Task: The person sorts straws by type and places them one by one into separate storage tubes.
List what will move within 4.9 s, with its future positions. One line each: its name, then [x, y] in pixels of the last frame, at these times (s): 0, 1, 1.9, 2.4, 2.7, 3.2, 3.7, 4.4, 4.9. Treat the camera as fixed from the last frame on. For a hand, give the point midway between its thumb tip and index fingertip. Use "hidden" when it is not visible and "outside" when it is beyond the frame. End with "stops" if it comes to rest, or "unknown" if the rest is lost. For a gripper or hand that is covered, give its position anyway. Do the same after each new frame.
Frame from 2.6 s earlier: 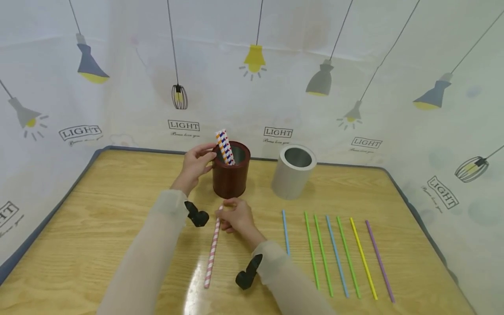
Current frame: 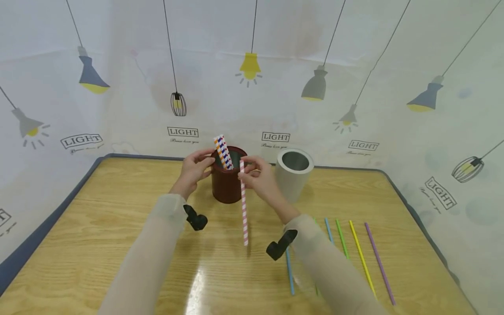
pink and white striped straw: [244, 205] [245, 144] [243, 140] [240, 151] [239, 156] [236, 159] [234, 159] [230, 152] [230, 152]
right hand: [242, 167] [244, 110] [244, 107] [237, 126] [236, 133] [234, 139] [231, 138] [235, 139] [250, 145]

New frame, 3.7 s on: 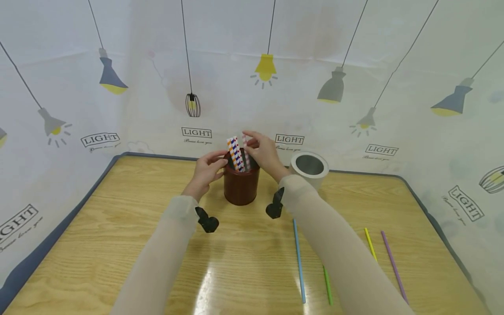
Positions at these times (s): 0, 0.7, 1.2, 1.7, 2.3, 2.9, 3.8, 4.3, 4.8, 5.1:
purple straw: [395, 267] [395, 267] [395, 267] [395, 267] [395, 267] [395, 267] [395, 267] [453, 270] [449, 273] [447, 276]
left hand: [229, 156] [229, 156] [228, 155] [234, 163] [275, 166] [290, 161] [297, 161] stops
right hand: [245, 140] [248, 141] [263, 147] [288, 167] [334, 183] [370, 199] [382, 226] [380, 229] stops

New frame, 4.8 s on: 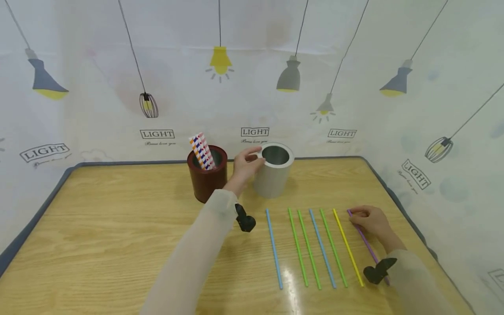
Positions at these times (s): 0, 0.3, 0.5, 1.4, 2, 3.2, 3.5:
purple straw: [368, 246] [367, 247] [367, 248] [362, 234] [351, 204] [302, 132] [292, 123]
right hand: [347, 212] [347, 213] [347, 212] [346, 192] [334, 163] [303, 102] [295, 92]

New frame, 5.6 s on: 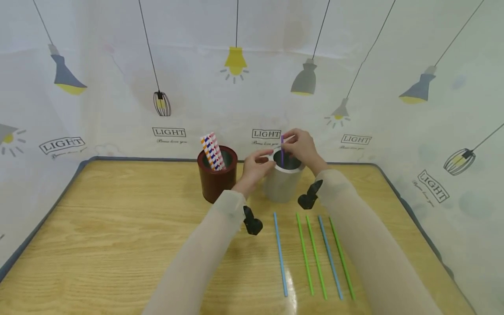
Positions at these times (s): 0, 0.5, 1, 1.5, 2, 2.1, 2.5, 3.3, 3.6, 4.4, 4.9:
yellow straw: [357, 257] [357, 257] [357, 257] [357, 257] [357, 257] [357, 257] [357, 257] [358, 258] [357, 257] [361, 258] [362, 244]
right hand: [282, 142] [285, 141] [303, 148] [331, 175] [343, 201] [343, 205] [344, 209] [341, 217] [341, 218] [342, 217] [347, 202]

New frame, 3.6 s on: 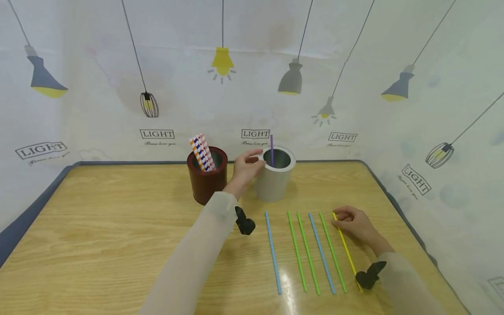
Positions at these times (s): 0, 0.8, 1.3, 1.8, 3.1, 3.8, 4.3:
yellow straw: [347, 251] [351, 253] [352, 239] [341, 191] [288, 137] [280, 152] [279, 154]
right hand: [330, 214] [332, 213] [336, 198] [325, 154] [291, 108] [280, 133] [278, 137]

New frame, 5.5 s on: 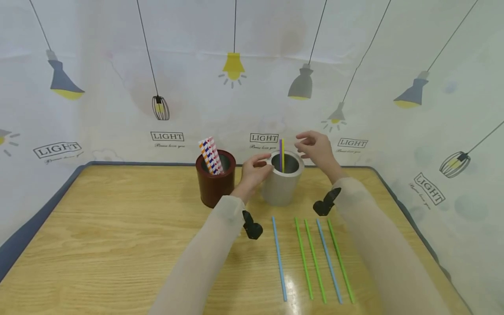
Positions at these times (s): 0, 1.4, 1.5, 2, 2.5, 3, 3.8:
right hand: [294, 142] [331, 199] [331, 201] [331, 212] [329, 216] [326, 219] [326, 220]

